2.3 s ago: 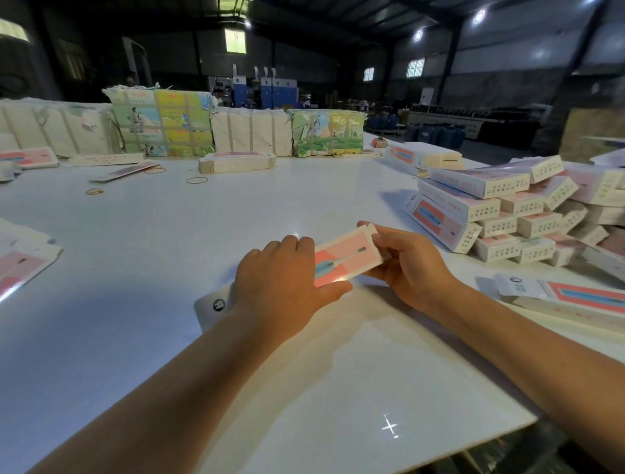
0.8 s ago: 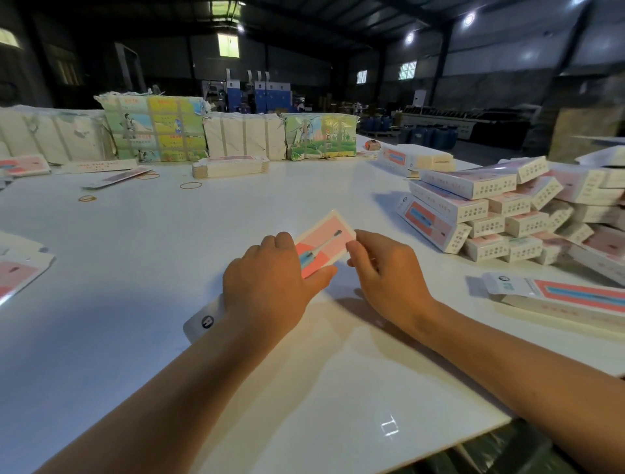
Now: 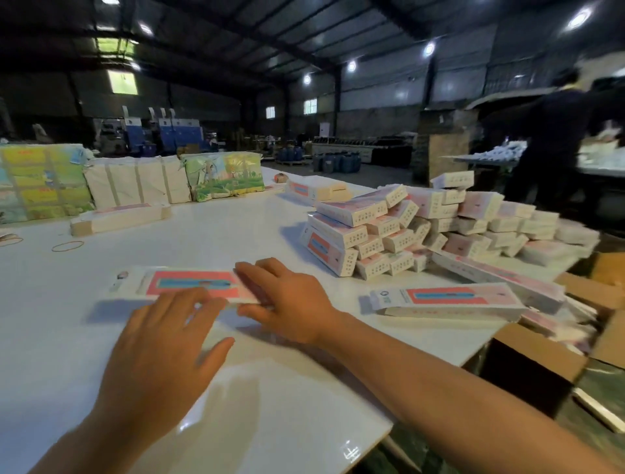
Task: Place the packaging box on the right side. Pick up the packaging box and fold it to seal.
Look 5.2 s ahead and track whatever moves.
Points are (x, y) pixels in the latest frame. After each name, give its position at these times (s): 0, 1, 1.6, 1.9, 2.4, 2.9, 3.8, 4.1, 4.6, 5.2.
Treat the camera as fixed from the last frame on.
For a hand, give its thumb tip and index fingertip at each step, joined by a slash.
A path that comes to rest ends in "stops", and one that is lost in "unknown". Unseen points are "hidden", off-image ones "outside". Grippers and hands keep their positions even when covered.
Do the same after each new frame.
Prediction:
pink and white toothbrush box: (190, 284) (419, 187) stops
pink and white toothbrush box: hidden hidden outside outside outside outside (156, 363) (170, 341) (137, 331) (139, 344)
left hand: (238, 326)/(215, 308) (242, 338)/(244, 330) (201, 322)/(197, 313) outside outside outside (165, 308)/(159, 326) (223, 351)/(192, 296) (208, 323)/(159, 312) (217, 328)/(171, 304)
right hand: (238, 305)/(238, 259) (350, 164)/(345, 161) (240, 312)/(242, 321) (243, 318)/(238, 330) (245, 315)/(241, 326) (241, 308)/(248, 318) (231, 303)/(219, 312) (244, 294)/(230, 303) (270, 258)/(262, 265) (241, 291)/(233, 276)

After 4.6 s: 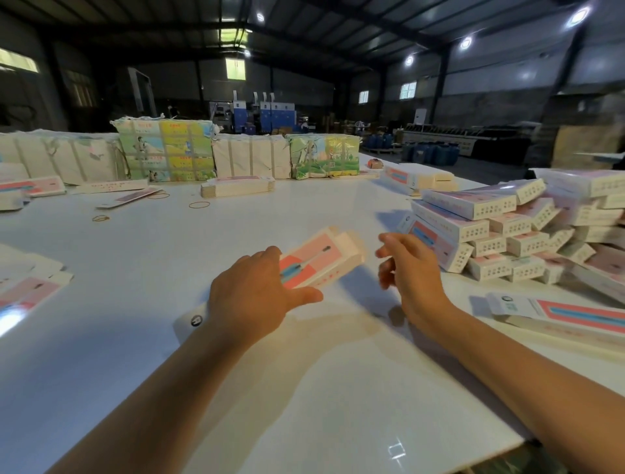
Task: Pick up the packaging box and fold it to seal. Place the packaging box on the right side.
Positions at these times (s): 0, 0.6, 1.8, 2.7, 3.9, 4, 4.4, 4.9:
pink and white toothbrush box: (278, 280) (276, 292) (284, 290) (292, 298) (292, 305) (290, 303) (280, 295) (311, 232)
left hand: (322, 288)/(281, 269) (329, 295)/(290, 265) (339, 289)/(298, 267) (345, 290)/(306, 265) (351, 293)/(317, 259) (350, 290)/(316, 259) (337, 288)/(302, 263) (334, 300)/(324, 263)
right hand: (384, 238)/(375, 243) (353, 265)/(347, 249) (352, 256)/(381, 225) (365, 252)/(342, 256) (350, 264)/(346, 237) (344, 266)/(342, 233) (329, 286)/(334, 237) (359, 259)/(362, 220)

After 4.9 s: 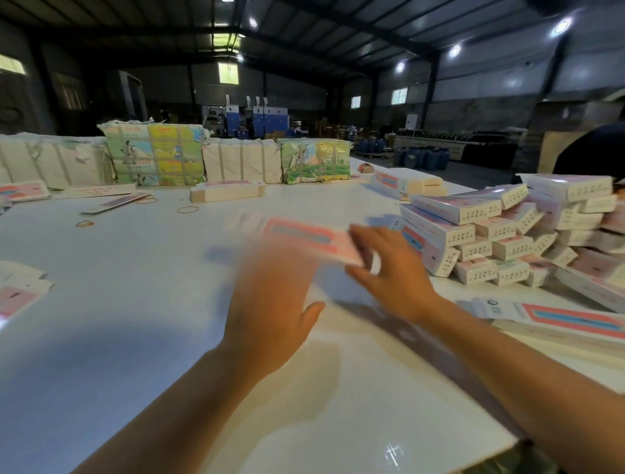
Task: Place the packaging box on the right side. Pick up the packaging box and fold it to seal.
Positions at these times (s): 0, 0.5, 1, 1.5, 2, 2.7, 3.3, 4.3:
pink and white toothbrush box: (298, 237) (521, 183) (492, 187) stops
pink and white toothbrush box: hidden hidden hidden outside outside (106, 283) (311, 283) (298, 279)
left hand: (320, 306)/(310, 269) (319, 310)/(319, 299) (320, 308)/(319, 294) (189, 270)/(168, 263) outside (119, 262)/(109, 248) (298, 265)/(300, 252) (335, 292)/(305, 266)
right hand: (346, 264)/(349, 226) (536, 194)/(545, 175) (359, 229)/(349, 228) (339, 291)/(331, 293) (341, 297)/(334, 300) (347, 299)/(336, 299) (368, 258)/(376, 264) (364, 253)/(359, 256)

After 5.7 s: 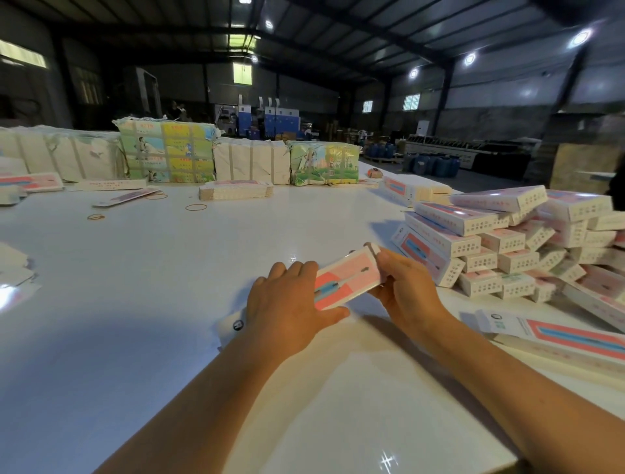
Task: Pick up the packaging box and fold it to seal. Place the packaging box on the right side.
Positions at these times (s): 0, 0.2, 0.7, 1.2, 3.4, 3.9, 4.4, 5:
pink and white toothbrush box: (308, 293) (307, 292) (309, 291) (308, 292) hidden hidden hidden (469, 205)
pink and white toothbrush box: outside outside outside outside outside hidden hidden (286, 315)
left hand: (347, 302)/(318, 271) (347, 304)/(319, 271) (351, 301)/(326, 272) (349, 292)/(319, 266) (296, 286)/(290, 275) unknown
right hand: (375, 252)/(357, 259) (376, 252)/(361, 245) (381, 253)/(362, 258) (372, 255)/(356, 263) (356, 298)/(349, 307) unknown

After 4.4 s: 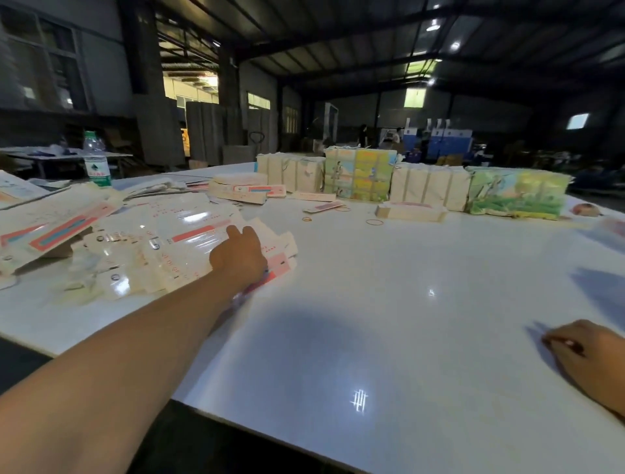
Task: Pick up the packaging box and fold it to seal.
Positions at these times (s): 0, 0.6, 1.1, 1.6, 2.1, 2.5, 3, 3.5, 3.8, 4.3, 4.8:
pink and white toothbrush box: hidden (464, 339) (475, 330) (462, 303) (471, 318) (469, 322) (478, 325) (479, 328) (479, 326) (479, 328) (478, 333)

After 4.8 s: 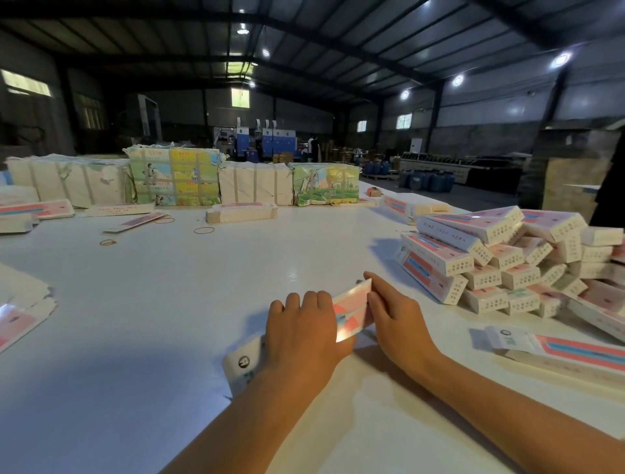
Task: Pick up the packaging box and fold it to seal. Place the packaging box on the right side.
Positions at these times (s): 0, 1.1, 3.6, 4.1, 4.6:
pink and white toothbrush box: (305, 330) (284, 328) hidden hidden hidden
pink and white toothbrush box: hidden hidden hidden outside (127, 255)
left hand: (353, 317)/(325, 290) (340, 332)/(318, 284) unknown
right hand: (369, 288)/(358, 273) (349, 325)/(334, 276) unknown

